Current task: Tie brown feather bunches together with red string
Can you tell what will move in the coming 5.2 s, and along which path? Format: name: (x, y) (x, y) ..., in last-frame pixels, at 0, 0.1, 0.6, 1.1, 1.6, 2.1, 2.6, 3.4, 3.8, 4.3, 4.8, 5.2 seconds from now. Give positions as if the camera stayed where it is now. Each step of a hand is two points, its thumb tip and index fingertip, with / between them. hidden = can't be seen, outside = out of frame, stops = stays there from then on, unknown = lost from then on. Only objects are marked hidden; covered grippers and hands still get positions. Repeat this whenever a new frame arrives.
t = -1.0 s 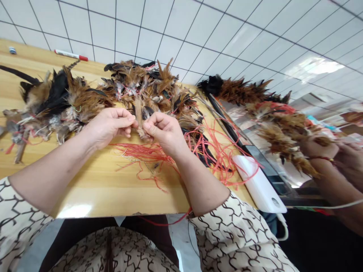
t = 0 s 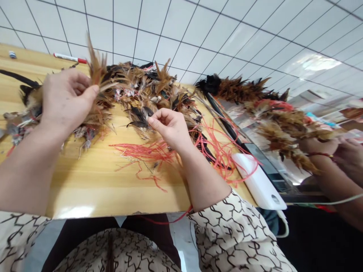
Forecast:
brown feather bunch: (96, 70) (83, 60) (84, 89) (90, 101) stops
black and brown feather bunch: hidden hidden hidden hidden (140, 116) (138, 112) (130, 119) (128, 116) (128, 114) stops
left hand: (96, 89)/(94, 88) (81, 83)/(78, 81) (81, 97)/(76, 93) (120, 116)/(123, 120) (101, 118)/(103, 121) (145, 128)/(143, 131) (142, 120)/(133, 123) (138, 119)/(132, 119) (139, 119)/(134, 117) (137, 119)/(135, 118) (138, 122)/(137, 122) (140, 128)/(136, 126)
right hand: (141, 117)/(153, 124) (144, 118)/(154, 125) (139, 135)/(145, 133) (144, 133)/(144, 136) (144, 121)/(147, 126) (139, 121)/(144, 125) (135, 123)/(140, 130) (133, 125)/(139, 131) (131, 131)/(137, 136) (130, 130)/(137, 138) (127, 130)/(135, 140) (127, 130)/(134, 139)

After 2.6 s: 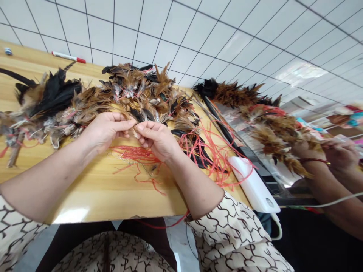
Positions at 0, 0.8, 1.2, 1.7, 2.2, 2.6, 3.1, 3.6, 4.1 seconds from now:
black and brown feather bunch: (129, 121) (127, 118) (127, 115) (127, 114) (127, 114) (127, 115) (126, 114) (139, 112) (126, 113)
left hand: (142, 122)/(132, 126) (137, 121)/(131, 121) (139, 121)/(133, 119) (136, 122)/(134, 120) (137, 124)/(136, 124) (139, 130)/(135, 128) (138, 130)/(135, 130) (142, 130)/(140, 121) (142, 122)/(133, 128)
right hand: (134, 125)/(139, 132) (132, 127)/(137, 133) (129, 133)/(135, 138) (129, 133)/(136, 140) (126, 132)/(134, 142) (126, 132)/(133, 141) (131, 126)/(132, 138) (138, 119)/(141, 130) (134, 121)/(133, 135)

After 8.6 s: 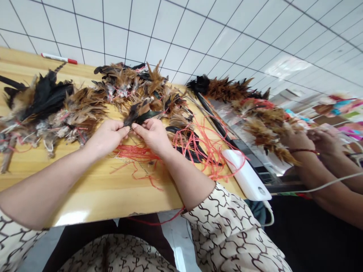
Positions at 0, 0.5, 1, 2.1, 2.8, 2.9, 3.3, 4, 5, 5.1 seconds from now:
black and brown feather bunch: (137, 114) (140, 115) hidden (128, 104) (126, 108) (128, 108) (131, 96) (144, 117) (123, 104) (123, 104)

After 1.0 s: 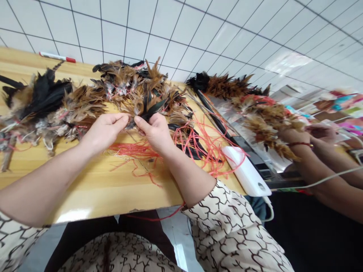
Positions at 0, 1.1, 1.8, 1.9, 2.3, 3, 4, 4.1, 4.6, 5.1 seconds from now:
black and brown feather bunch: hidden (128, 102) (125, 105) (128, 106) (130, 94) (143, 114) (123, 102) (122, 102) (122, 102) (130, 106)

